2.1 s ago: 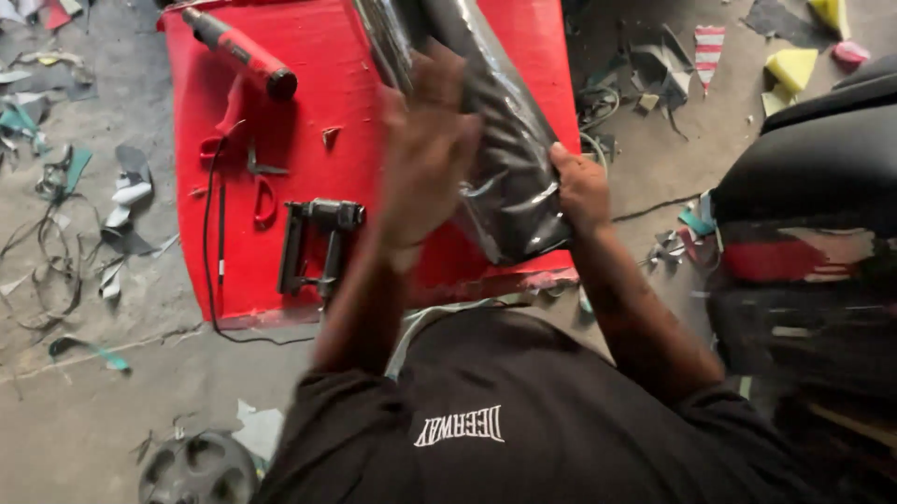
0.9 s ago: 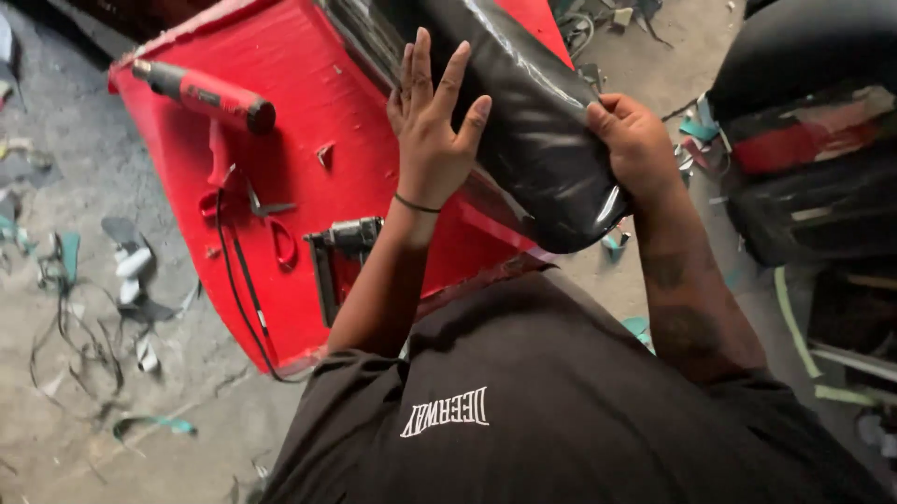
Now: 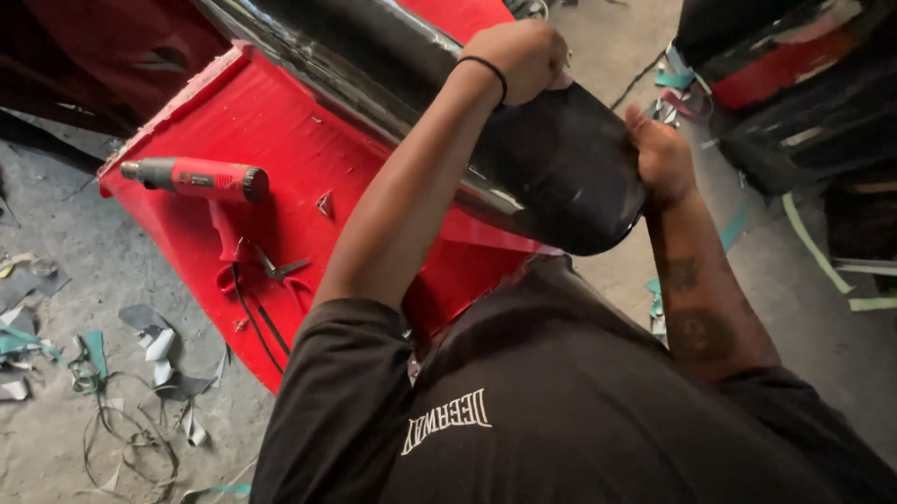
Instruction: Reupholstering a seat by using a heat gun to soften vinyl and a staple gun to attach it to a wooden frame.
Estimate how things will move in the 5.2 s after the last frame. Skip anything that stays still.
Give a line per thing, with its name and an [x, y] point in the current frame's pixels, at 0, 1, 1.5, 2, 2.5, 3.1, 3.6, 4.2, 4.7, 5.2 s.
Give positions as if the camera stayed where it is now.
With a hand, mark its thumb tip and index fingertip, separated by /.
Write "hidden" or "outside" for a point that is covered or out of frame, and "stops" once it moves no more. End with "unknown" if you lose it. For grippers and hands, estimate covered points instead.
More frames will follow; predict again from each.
black vinyl-covered wooden seat: [413, 70] [430, 95] [415, 96] [437, 102] [462, 113] [463, 115] [439, 90] stops
red heat gun: [200, 178] [201, 180] [209, 176] [149, 265] [345, 324] [358, 293] [350, 259] [350, 242] stops
left hand: [568, 83]/[547, 78] [252, 179]/[196, 186] [255, 222]/[217, 216] [256, 315]/[259, 324] [439, 456]/[437, 431] [445, 405]/[447, 408] [446, 348]/[439, 343] [436, 335]/[436, 329] [441, 336]/[445, 350] [438, 326]/[440, 324]
right hand: [631, 109]/[615, 141] [578, 117]/[578, 141] [579, 115]/[573, 140] [578, 99]/[574, 129] [594, 94]/[620, 136] [594, 96]/[623, 138] [576, 93]/[570, 118] stops

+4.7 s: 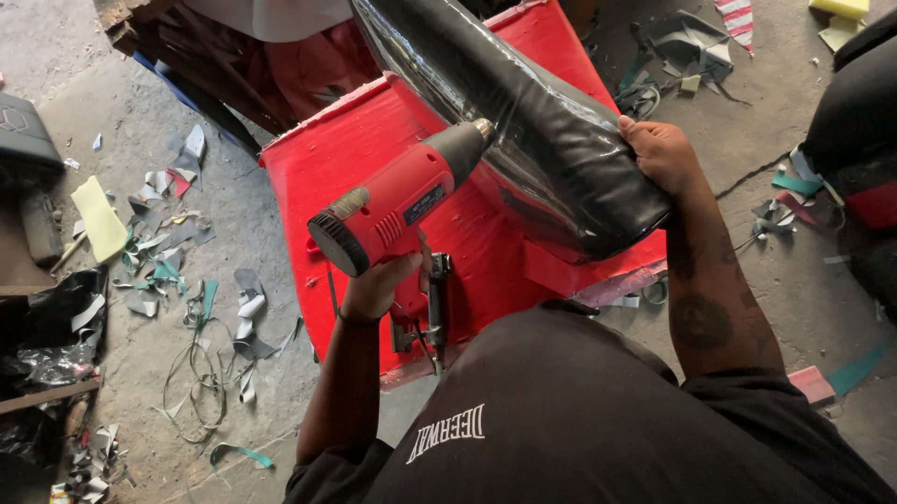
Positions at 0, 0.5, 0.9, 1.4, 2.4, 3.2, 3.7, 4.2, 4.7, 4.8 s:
red heat gun: [399, 197] [402, 195] [407, 192] [409, 190] [417, 191] [420, 198] [427, 202] [442, 218] [471, 244] [469, 245]
left hand: [429, 253]/[430, 267] [431, 250]/[434, 251] [435, 252]/[437, 251] [435, 247]/[435, 262] [440, 249]/[441, 261] [442, 254]/[445, 268] [451, 257]/[450, 275] [456, 274]/[454, 299] [477, 306]/[471, 326] [474, 306]/[469, 325]

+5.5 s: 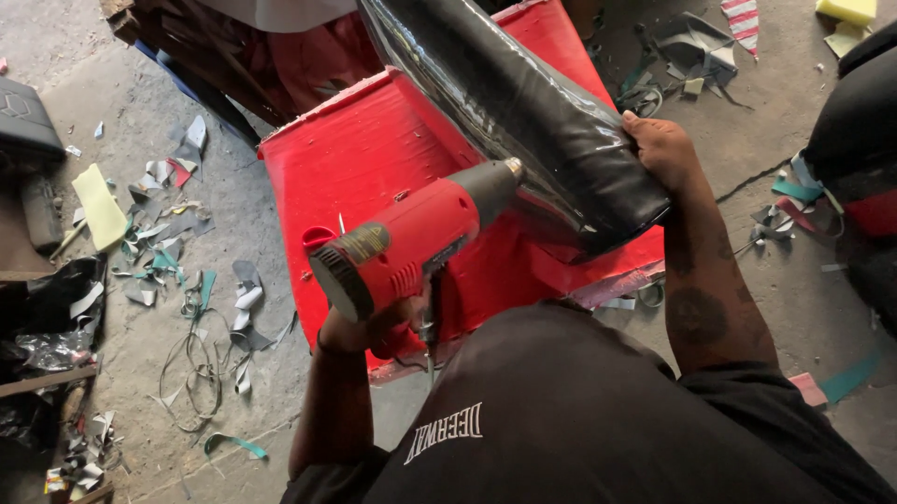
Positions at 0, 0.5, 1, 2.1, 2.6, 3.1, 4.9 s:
black vinyl-covered wooden seat: [505, 101] [506, 98] [508, 97] [503, 96] [481, 84] [482, 87] [486, 81]
red heat gun: [418, 232] [400, 223] [395, 213] [317, 208] [336, 209] stops
left hand: [432, 303]/[428, 306] [419, 289]/[413, 303] [402, 281]/[401, 302] [333, 233]/[314, 240] [350, 238]/[333, 239] [439, 132]/[410, 104] [618, 109]/[611, 107]
right hand: [631, 114]/[624, 139] [636, 112]/[630, 132] [637, 122]/[630, 137] [639, 119]/[634, 145] [592, 128]/[623, 134] [622, 101]/[612, 133] [710, 115]/[716, 122]

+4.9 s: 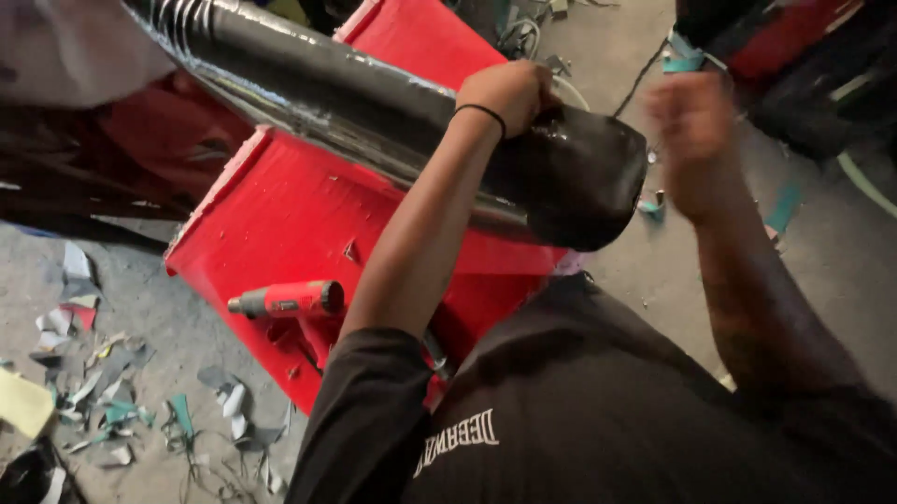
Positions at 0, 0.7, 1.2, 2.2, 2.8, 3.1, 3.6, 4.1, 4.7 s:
black vinyl-covered wooden seat: [399, 123] [397, 122] [415, 124] [477, 143] [436, 141] [430, 140] [415, 134] [401, 133] [413, 136]
left hand: [546, 100]/[536, 99] [544, 92]/[533, 102] [533, 68]/[525, 66] [733, 183]/[681, 133] [590, 123]/[545, 131] [562, 106]/[519, 121] [532, 119]/[524, 121] [520, 112]/[507, 103] [638, 197]/[573, 149]
right hand: [660, 95]/[660, 91] [548, 107]/[549, 135] [550, 100]/[558, 135] [537, 116]/[535, 134] [561, 157]/[545, 157] [546, 117]/[567, 138] [557, 111]/[576, 147] [548, 116]/[562, 151] [541, 143]/[542, 140]

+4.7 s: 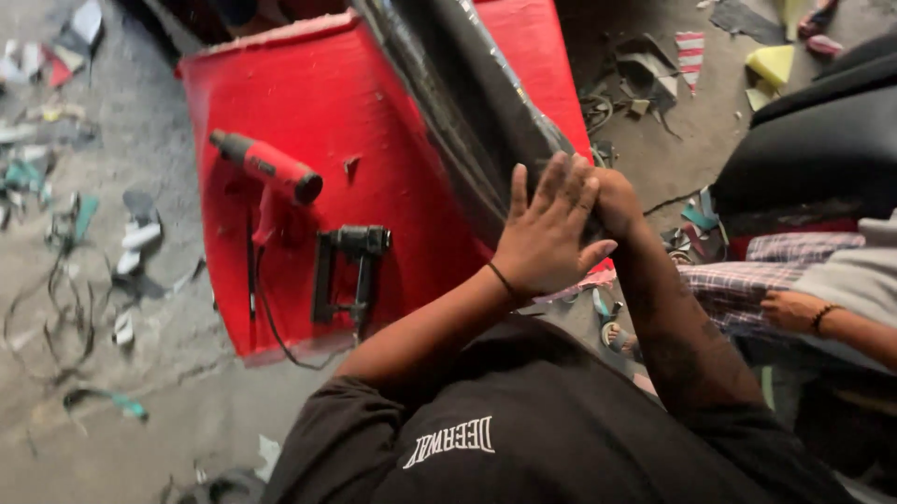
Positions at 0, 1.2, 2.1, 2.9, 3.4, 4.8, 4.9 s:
black vinyl-covered wooden seat: [476, 91] [502, 98] [494, 135] [502, 147] [496, 151] [491, 154] [491, 139]
black pneumatic staple gun: [350, 266] [350, 266] [351, 259] [425, 250] [443, 270] [431, 298] [422, 301]
left hand: [615, 246]/[592, 179] [479, 194]/[516, 195] [366, 274]/[353, 274] [426, 266]/[414, 266] [443, 287]/[432, 286] [421, 328]/[419, 329] [428, 325]/[422, 316]
right hand: [566, 173]/[567, 176] [545, 200]/[557, 222] [495, 253]/[512, 270] [495, 252]/[511, 268] [489, 253]/[504, 264] [493, 250]/[501, 254] [501, 254]/[501, 251]

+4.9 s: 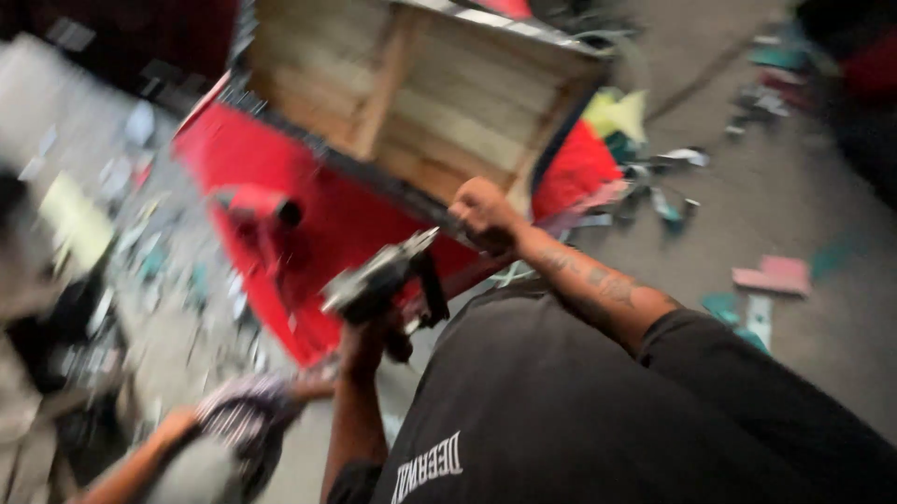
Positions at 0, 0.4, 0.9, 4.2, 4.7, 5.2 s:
black pneumatic staple gun: [385, 284] [437, 251] [789, 265] [856, 154] [839, 200] outside
left hand: [396, 305]/[392, 297] [430, 287]/[459, 285] [685, 271]/[741, 260] [870, 165]/[848, 182] [836, 205]/[839, 217] outside
right hand: [453, 213]/[457, 209] [497, 264]/[473, 272] [883, 338]/[802, 288] unknown

